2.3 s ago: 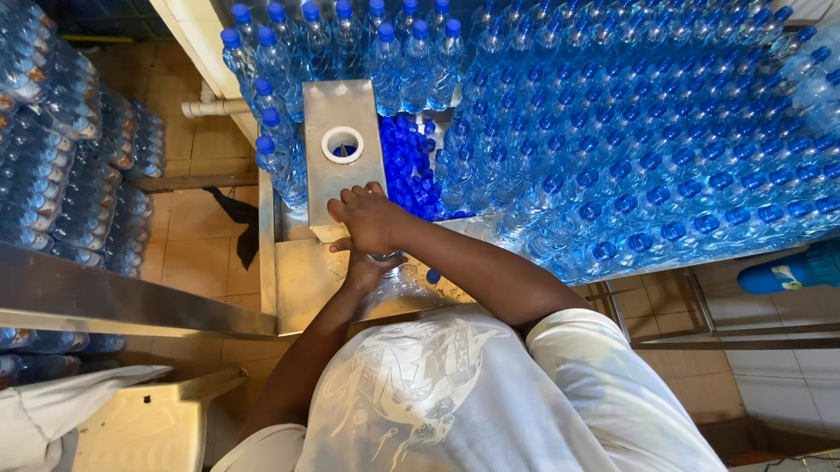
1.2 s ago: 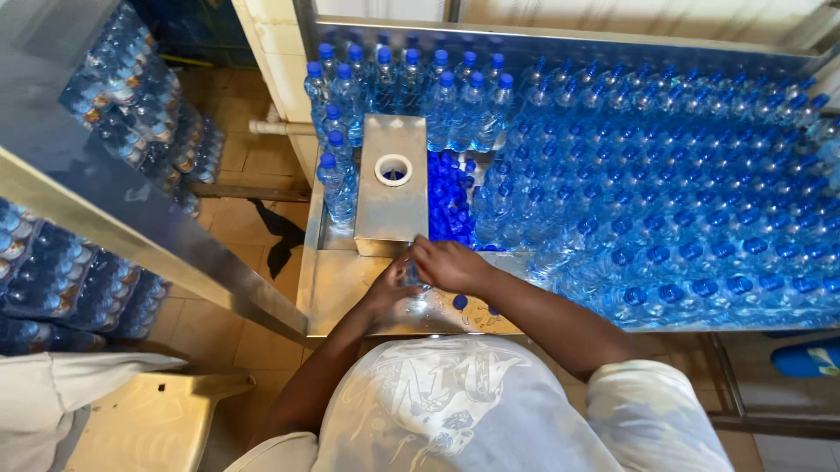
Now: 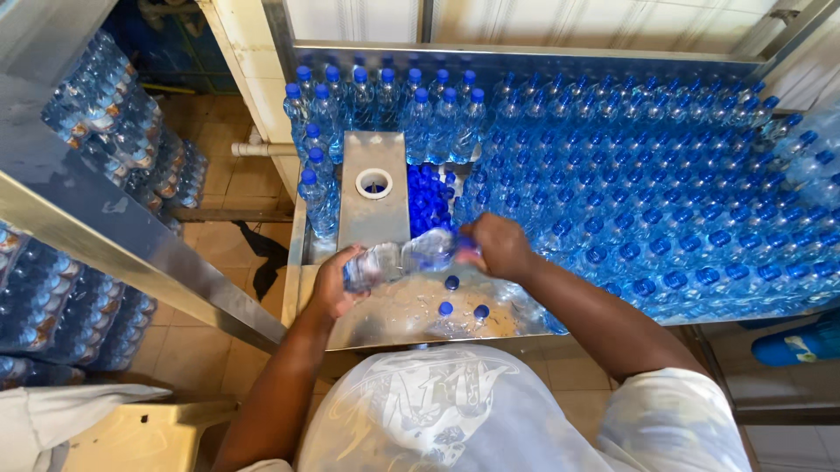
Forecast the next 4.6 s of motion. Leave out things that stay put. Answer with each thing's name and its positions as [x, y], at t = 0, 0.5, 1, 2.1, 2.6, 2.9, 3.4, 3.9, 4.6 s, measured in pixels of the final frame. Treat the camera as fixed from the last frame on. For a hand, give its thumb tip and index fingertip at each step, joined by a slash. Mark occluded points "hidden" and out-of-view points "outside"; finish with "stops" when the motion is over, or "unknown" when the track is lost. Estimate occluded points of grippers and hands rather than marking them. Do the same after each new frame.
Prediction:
clear water bottle with blue cap: [404, 258] [400, 265] [313, 234] [311, 220] [311, 209] stops
clear water bottle with blue cap: hidden hidden hidden [552, 265] [464, 258] [420, 261] [389, 256] [385, 284] [363, 231]
left hand: [363, 246]/[371, 250] [376, 307]/[389, 298] [336, 236]/[296, 215] [322, 225]/[295, 214] [396, 242]/[409, 255] [382, 248]/[392, 253] [351, 253]/[359, 257] [357, 272]/[366, 283] [318, 234]/[322, 234]
right hand: [452, 250]/[464, 241] [423, 233]/[440, 255] [279, 218]/[288, 209] [543, 221]/[558, 217] [505, 244]/[511, 230] [454, 230]/[453, 226] [445, 243]/[439, 238] [431, 277]/[431, 259] [414, 190]/[420, 222]

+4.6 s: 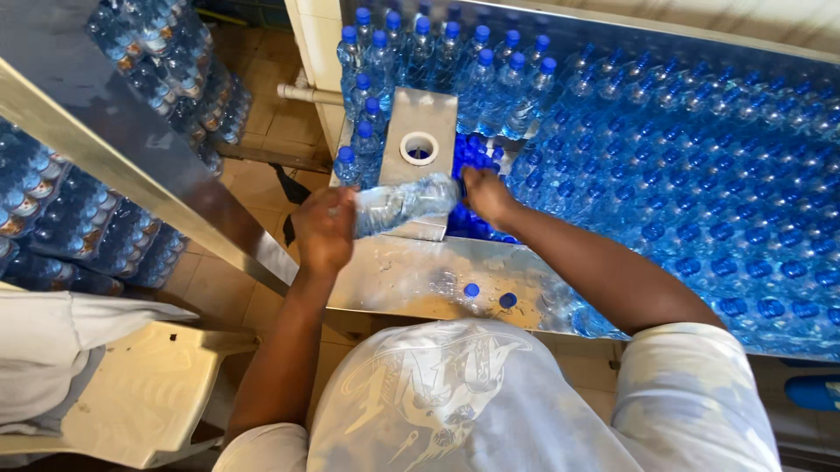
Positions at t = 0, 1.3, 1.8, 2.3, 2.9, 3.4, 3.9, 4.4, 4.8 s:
clear water bottle with blue cap: [404, 203] [362, 199] stops
clear water bottle with blue cap: hidden hidden [615, 316] [534, 289] [464, 250] [460, 220] [456, 197] [445, 143] [425, 63]
left hand: [360, 200]/[363, 200] [361, 219]/[326, 196] [438, 227]/[442, 194] [480, 234]/[493, 245] [423, 222]/[432, 241] [416, 209]/[425, 219] [422, 225]/[421, 193] [403, 156]/[399, 137] [452, 192]/[438, 153]
right hand: [464, 167]/[465, 202] [456, 306]/[453, 289] [640, 315]/[650, 307] [588, 288]/[585, 274] [516, 239]/[521, 238] [526, 198]/[528, 214] [514, 150]/[518, 183] [494, 96]/[496, 133] [414, 9]/[426, 6]

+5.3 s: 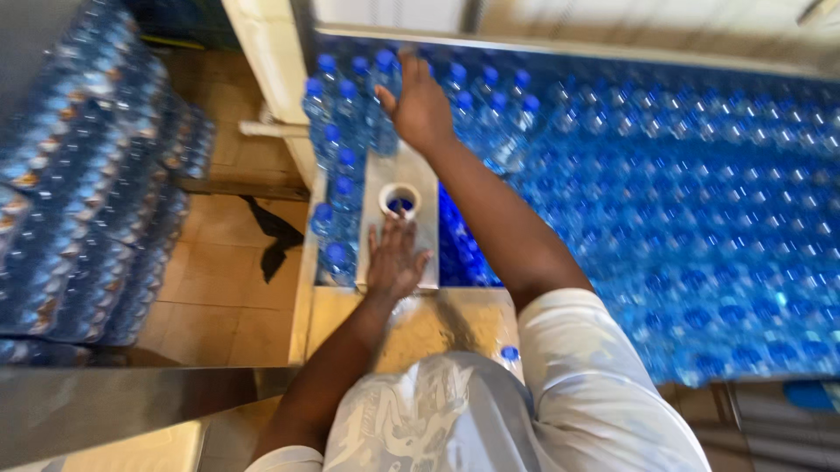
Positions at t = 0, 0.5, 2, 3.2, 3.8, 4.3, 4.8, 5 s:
clear water bottle with blue cap: hidden hidden [479, 268] [468, 241] [379, 141] [380, 131] stops
small blue bottle cap: [509, 354] [515, 341] [570, 268] hidden hidden hidden hidden hidden
left hand: [437, 250]/[419, 215] [440, 241]/[421, 208] [404, 242]/[435, 256] [456, 303]/[461, 290] [433, 234]/[404, 193] [432, 238]/[409, 198] [424, 233]/[407, 192] [425, 238]/[409, 201]
right hand: [366, 88]/[395, 48] [497, 357]/[497, 339] [561, 274]/[556, 248] [501, 177]/[508, 205] [350, 97]/[360, 81] [439, 193]/[435, 192] [463, 246]/[457, 237] [545, 248]/[539, 237]

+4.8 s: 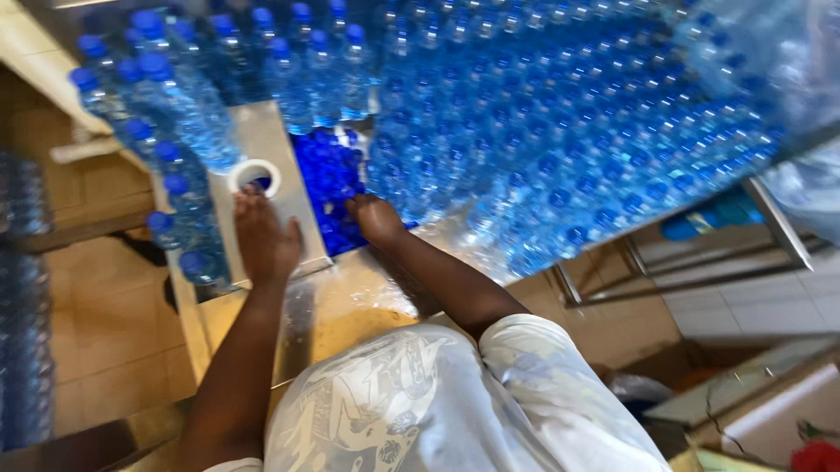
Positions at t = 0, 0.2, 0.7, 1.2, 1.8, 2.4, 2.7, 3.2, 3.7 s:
clear water bottle with blue cap: hidden hidden [503, 202] [442, 239] [376, 253] [359, 275] [336, 268] [325, 190] [241, 84]
left hand: [299, 213]/[258, 177] [300, 218]/[266, 185] [346, 243]/[347, 223] [414, 286]/[399, 234] [309, 242]/[335, 245] [314, 261]/[327, 276] [286, 256]/[299, 268] [323, 242]/[274, 209] [321, 207]/[282, 180]
right hand: [348, 212]/[338, 206] [421, 188]/[413, 179] [503, 166]/[504, 164] [449, 218]/[451, 213] [434, 213]/[420, 202] [403, 253]/[414, 243] [391, 250]/[390, 226] [358, 124]/[377, 156] [177, 31]/[198, 15]

